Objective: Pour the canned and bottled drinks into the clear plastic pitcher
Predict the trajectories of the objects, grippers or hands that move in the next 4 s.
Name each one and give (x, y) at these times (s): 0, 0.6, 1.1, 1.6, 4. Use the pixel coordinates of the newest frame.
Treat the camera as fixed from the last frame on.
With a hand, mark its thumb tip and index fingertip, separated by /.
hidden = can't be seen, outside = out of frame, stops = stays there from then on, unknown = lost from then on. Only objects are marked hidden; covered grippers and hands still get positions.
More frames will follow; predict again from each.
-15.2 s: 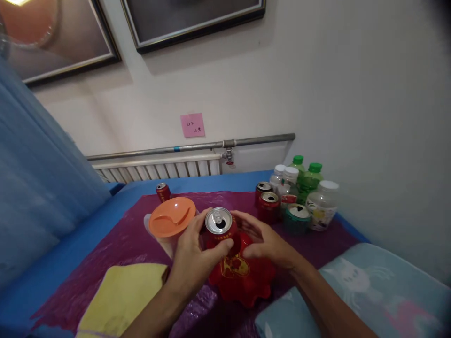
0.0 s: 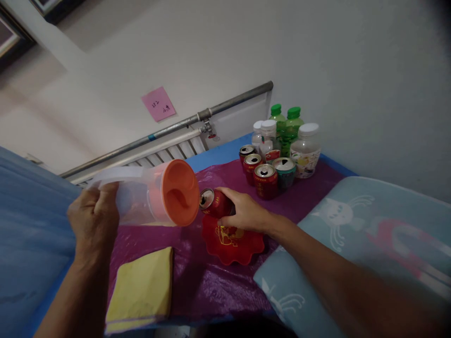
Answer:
clear plastic pitcher: (143, 196) (144, 195) (144, 195) hidden (168, 227)
orange pitcher lid: (180, 192) (184, 193) (186, 193) hidden (148, 206)

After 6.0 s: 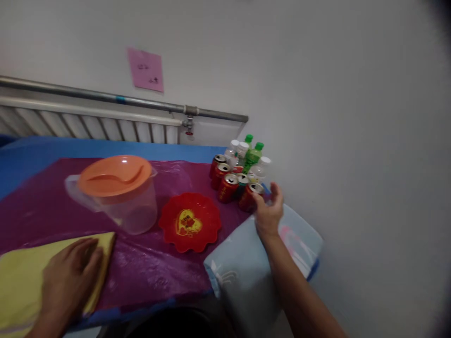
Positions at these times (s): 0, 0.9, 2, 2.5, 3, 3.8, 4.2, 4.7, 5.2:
left hand: (106, 246)/(103, 243) (69, 251)/(70, 246) unknown
right hand: (256, 191)/(274, 182) (182, 174)/(182, 167) (185, 188)/(181, 181) (187, 187)/(184, 181) (188, 186)/(183, 180) (204, 167)/(236, 122) (205, 175)/(226, 141) (177, 167)/(184, 143) (115, 171)/(117, 179)

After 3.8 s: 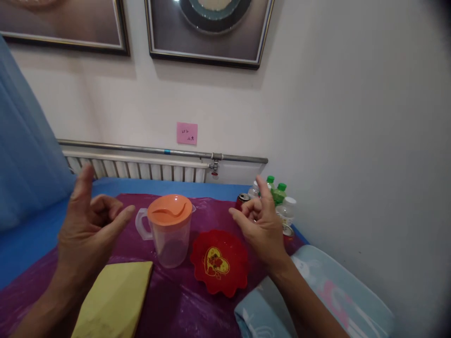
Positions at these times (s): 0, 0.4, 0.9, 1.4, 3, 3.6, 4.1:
orange pitcher lid: (170, 209) (170, 209) (170, 209) (160, 210) (182, 290) (115, 268) (80, 257)
left hand: (138, 210)/(87, 167) (138, 214)/(110, 186) (129, 204)/(115, 186) (145, 198)/(150, 209) (163, 277)/(173, 262) unknown
right hand: (234, 208)/(256, 176) (232, 214)/(248, 186) (212, 206)/(216, 188) (166, 207)/(165, 213) unknown

